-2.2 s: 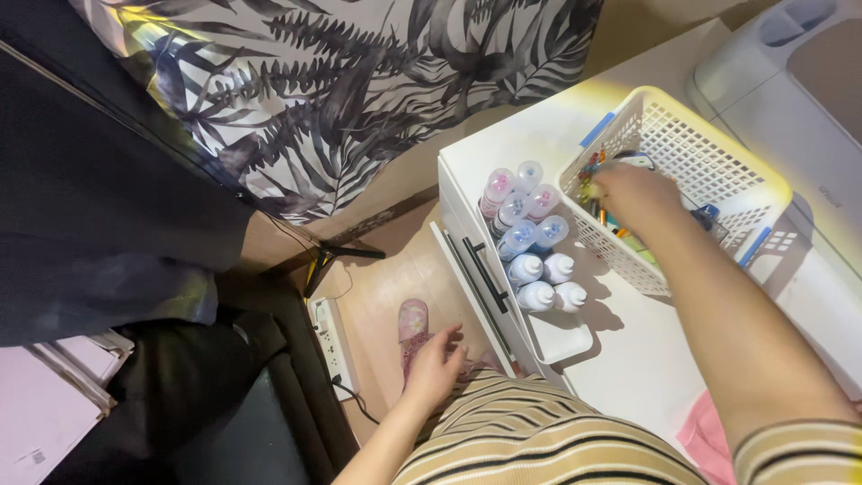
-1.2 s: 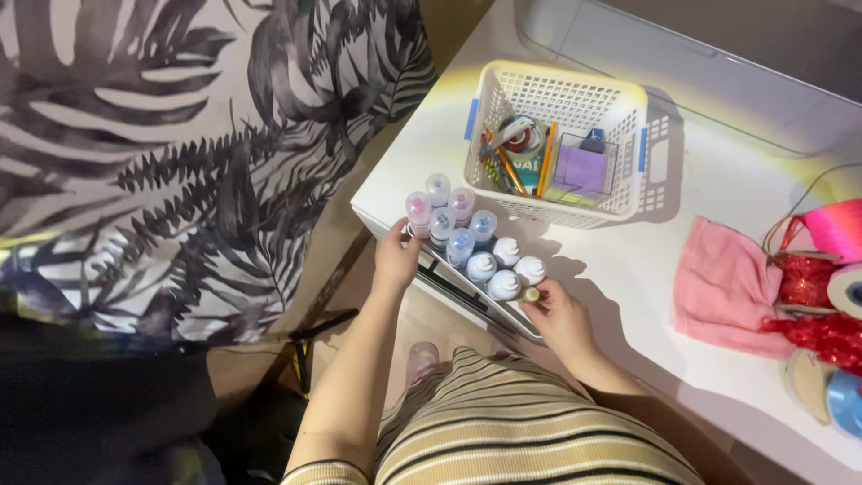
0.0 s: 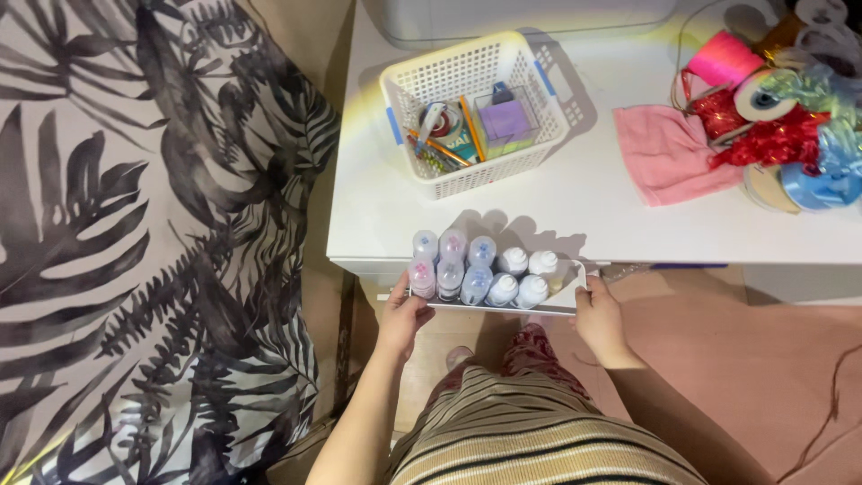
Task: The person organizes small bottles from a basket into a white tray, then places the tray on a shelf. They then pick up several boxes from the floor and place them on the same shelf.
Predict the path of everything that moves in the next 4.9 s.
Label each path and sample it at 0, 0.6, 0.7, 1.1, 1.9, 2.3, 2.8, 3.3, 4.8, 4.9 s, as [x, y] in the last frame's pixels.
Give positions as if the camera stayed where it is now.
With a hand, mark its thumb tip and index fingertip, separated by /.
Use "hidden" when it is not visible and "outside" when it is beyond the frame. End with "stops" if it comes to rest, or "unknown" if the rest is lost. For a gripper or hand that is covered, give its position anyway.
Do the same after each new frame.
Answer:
small yellow bottle: [558, 284] [721, 343] [781, 372] outside outside outside outside outside hidden hidden
white tray of ink bottles: [496, 283] [654, 311] [712, 329] outside outside outside outside outside outside outside
left hand: [428, 309]/[412, 277] [545, 306]/[542, 261] [594, 311]/[592, 266] [804, 383]/[804, 345] outside outside outside outside outside outside
right hand: [584, 298]/[582, 290] [743, 368]/[738, 357] [800, 397]/[790, 387] outside outside outside outside outside outside outside

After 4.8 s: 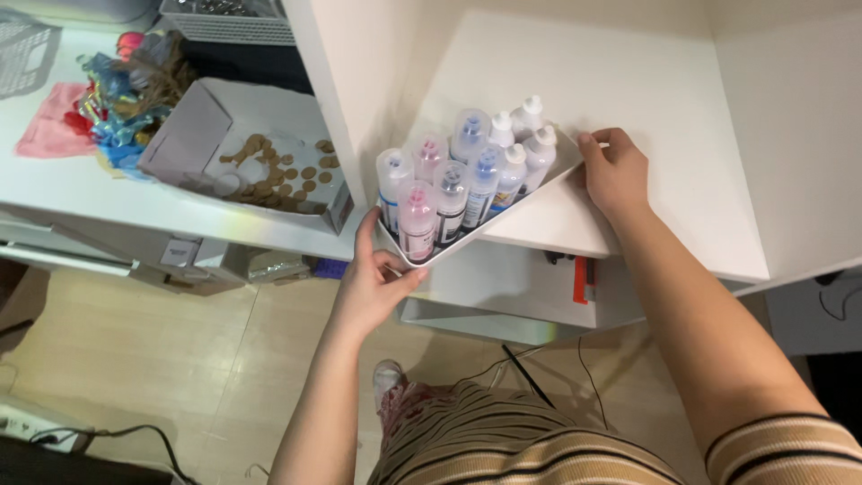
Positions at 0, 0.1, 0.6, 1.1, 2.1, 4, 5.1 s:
white tray of ink bottles: [474, 189] [473, 187] [468, 146] [460, 115] [460, 3] hidden hidden
left hand: [422, 285]/[374, 220] [423, 284]/[374, 221] [469, 241]/[403, 204] [453, 199]/[405, 172] [458, 65]/[420, 39] [327, 460]/[321, 468] outside
right hand: [588, 143]/[592, 148] [589, 150]/[590, 151] [570, 173]/[575, 153] [572, 173]/[570, 164] [572, 172]/[566, 167] unknown

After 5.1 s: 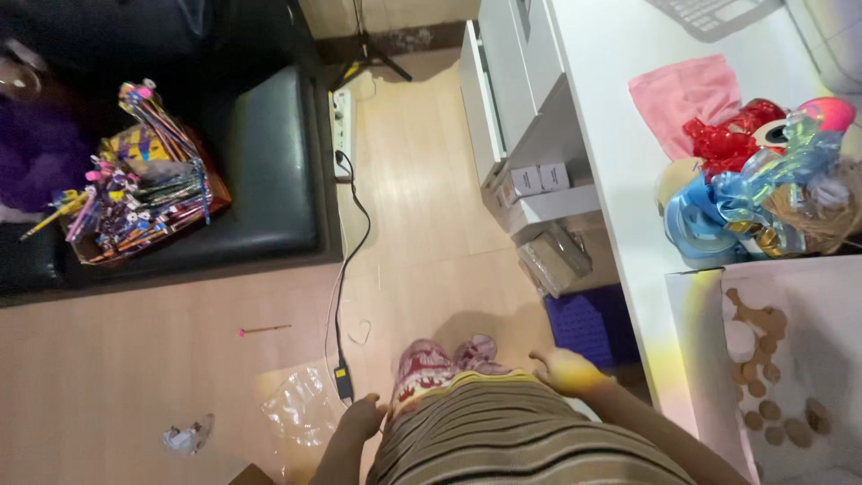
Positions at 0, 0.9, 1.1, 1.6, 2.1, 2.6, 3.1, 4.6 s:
pair of shrink-wrapped flat white boxes: [555, 207] [555, 207] [555, 207] [560, 206] [561, 207] [535, 213] [520, 219] [441, 237]
left hand: [385, 412]/[380, 404] [421, 275]/[413, 267] [436, 299]/[422, 273] [418, 249]/[416, 247] [393, 267]/[389, 262] [406, 258]/[400, 255] [400, 263]/[393, 260] [414, 230]/[399, 220]
right hand: [538, 379]/[533, 363] [499, 342]/[503, 350] [491, 295]/[492, 293] [523, 235]/[516, 211] [522, 224]/[513, 212] [490, 237]/[485, 229] [493, 234]/[471, 216] [463, 262]/[475, 226]

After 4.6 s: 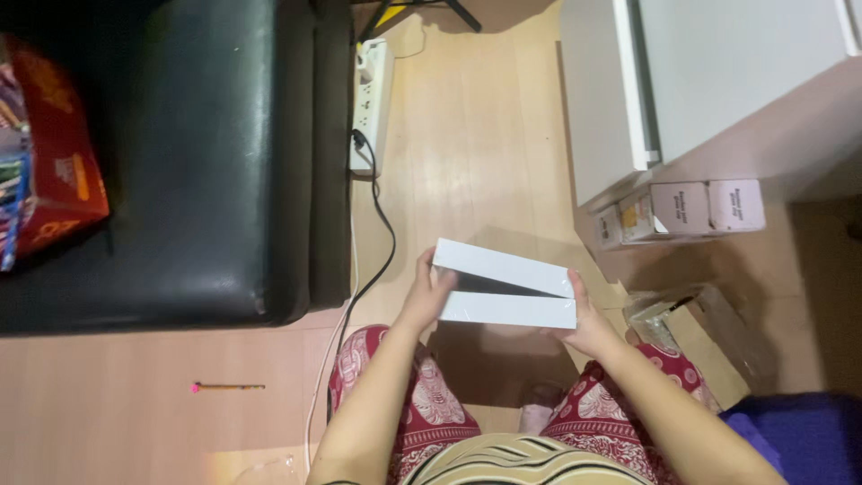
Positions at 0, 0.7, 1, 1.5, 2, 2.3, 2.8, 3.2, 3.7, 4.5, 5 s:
pair of shrink-wrapped flat white boxes: [505, 287] [533, 294] [530, 286] [512, 282] [537, 255] [554, 251] [575, 252] [565, 234] [557, 232] [530, 230] [530, 224]
stack of bubble-wrapped brown packages: [700, 339] [700, 339] [700, 339] [700, 339] [700, 339] [700, 339] [703, 345] [700, 343] [705, 339] [703, 340] [670, 320]
left hand: [457, 278]/[432, 252] [462, 341]/[465, 268] [452, 320]/[455, 258] [460, 331]/[445, 254] [483, 307]/[470, 248] [493, 303]/[472, 243] [501, 309]/[471, 250] [488, 294]/[445, 252] [475, 301]/[439, 250] [457, 299]/[426, 244] [459, 301]/[428, 247]
right hand: [542, 341]/[574, 278] [527, 345]/[539, 282] [520, 333]/[532, 274] [504, 340]/[519, 270] [653, 360]/[672, 342] [644, 350]/[651, 332] [622, 378]/[666, 372] [630, 376]/[673, 379] [641, 382]/[672, 379] [761, 355]/[762, 375] [698, 324]/[687, 340]

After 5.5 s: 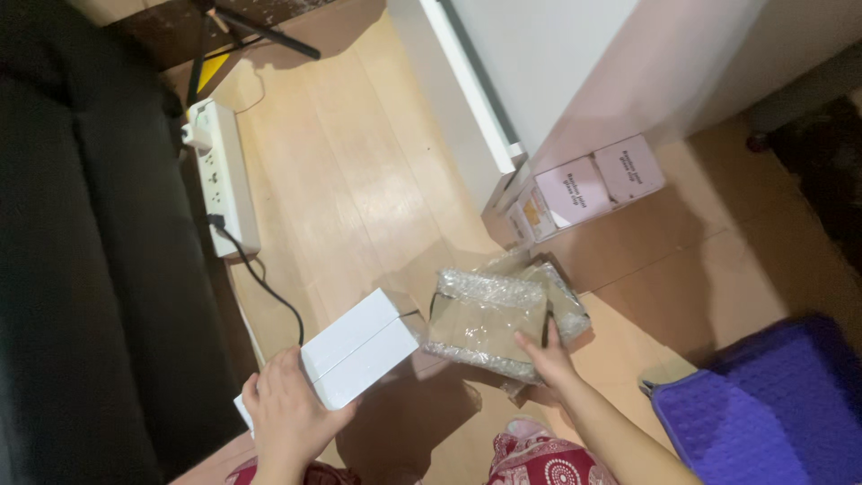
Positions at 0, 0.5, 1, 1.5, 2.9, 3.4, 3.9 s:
pair of shrink-wrapped flat white boxes: [334, 361] [334, 361] [331, 358] [332, 360] [319, 424] [310, 408] [308, 422]
stack of bubble-wrapped brown packages: [490, 325] [490, 324] [501, 325] [519, 322] [378, 273] stops
small white glass cup box: [629, 168] [629, 168] [629, 168] [629, 168] [629, 168] [625, 176] [606, 207]
left hand: [360, 406]/[299, 360] [360, 404]/[300, 357] [356, 399]/[297, 355] [356, 402]/[297, 356] [306, 451]/[294, 429] [292, 430]/[286, 408] [327, 464]/[286, 408]
right hand: [518, 338]/[552, 323] [514, 355]/[532, 346] [544, 346]/[547, 343] [576, 322]/[571, 326] [549, 289]/[548, 290] [635, 210]/[619, 208] [615, 231]/[606, 235]

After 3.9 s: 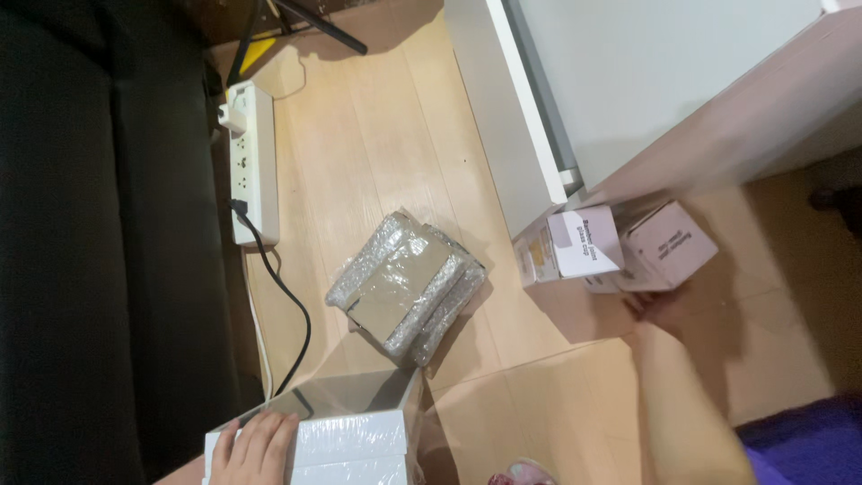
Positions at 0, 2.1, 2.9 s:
small white glass cup box: [664, 248] [561, 327] [561, 327]
small white glass cup box: [578, 244] [548, 255] [530, 285]
right hand: [670, 276]/[658, 279] [610, 293]/[601, 284] [537, 294]/[526, 300]

